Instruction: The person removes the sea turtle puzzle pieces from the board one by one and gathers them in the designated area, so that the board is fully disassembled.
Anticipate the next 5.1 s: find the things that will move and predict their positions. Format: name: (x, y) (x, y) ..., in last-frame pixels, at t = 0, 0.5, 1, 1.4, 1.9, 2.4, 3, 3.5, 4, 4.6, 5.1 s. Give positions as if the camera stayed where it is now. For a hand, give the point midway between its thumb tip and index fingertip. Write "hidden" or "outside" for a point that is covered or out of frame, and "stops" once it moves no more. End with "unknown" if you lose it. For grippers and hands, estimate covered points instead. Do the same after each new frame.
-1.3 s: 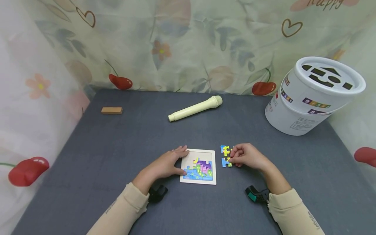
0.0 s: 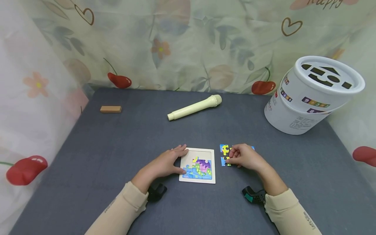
right hand: (227, 159) (227, 159) (227, 159) (227, 159) (227, 159) (226, 161) (225, 160) (225, 158) (206, 157) (197, 159) (197, 159)

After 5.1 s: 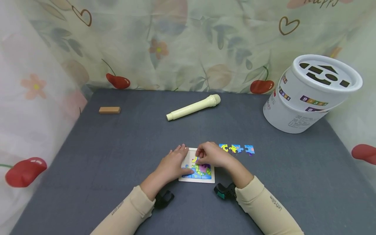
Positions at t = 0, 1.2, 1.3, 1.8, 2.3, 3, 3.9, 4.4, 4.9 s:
yellow, green and purple puzzle piece: (196, 163) (196, 162) (198, 161) (212, 160) (228, 158) (239, 160) stops
right hand: (196, 159) (195, 155) (197, 154) (211, 153) (227, 151) (238, 153) (237, 156) stops

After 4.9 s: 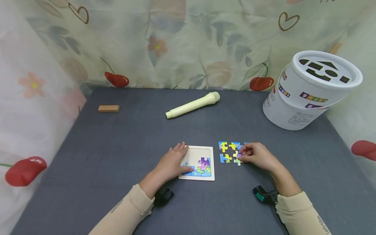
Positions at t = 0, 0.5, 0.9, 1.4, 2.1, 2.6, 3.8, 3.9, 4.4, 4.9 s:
right hand: (237, 155) (237, 155) (237, 155) (237, 154) (226, 147) (209, 147) (204, 160) (204, 160) (205, 160) (205, 157)

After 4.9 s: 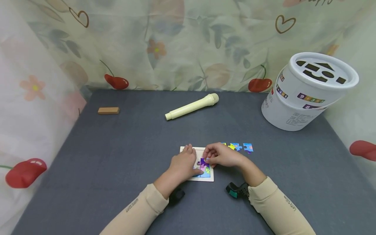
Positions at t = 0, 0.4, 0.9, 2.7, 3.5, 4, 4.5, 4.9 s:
purple and blue puzzle piece: (205, 162) (205, 162) (211, 163) (250, 159) stops
right hand: (204, 158) (204, 158) (211, 159) (249, 154) stops

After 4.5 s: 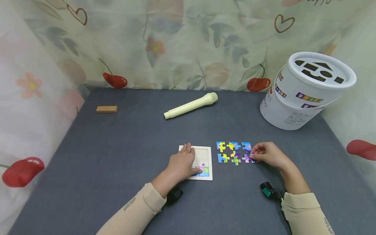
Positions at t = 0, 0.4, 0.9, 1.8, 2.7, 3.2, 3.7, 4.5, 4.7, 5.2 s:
blue corner puzzle piece: hidden hidden hidden (185, 171) (185, 171) (185, 171) (185, 170) (189, 169) (194, 168) (211, 168)
right hand: (248, 154) (248, 154) (248, 154) (226, 151) (188, 159) (186, 164) (186, 165) (189, 160) (194, 160) (210, 161)

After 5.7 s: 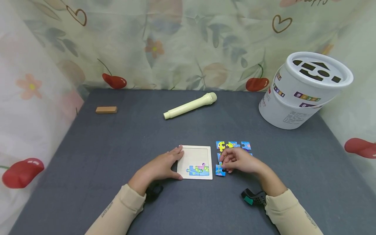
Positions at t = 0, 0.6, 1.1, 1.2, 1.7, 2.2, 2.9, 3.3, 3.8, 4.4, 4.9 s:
right hand: (220, 163) (224, 164) (225, 165) (225, 165) (227, 167) (225, 166) (225, 166) (215, 161) (197, 165) (198, 167) (199, 169)

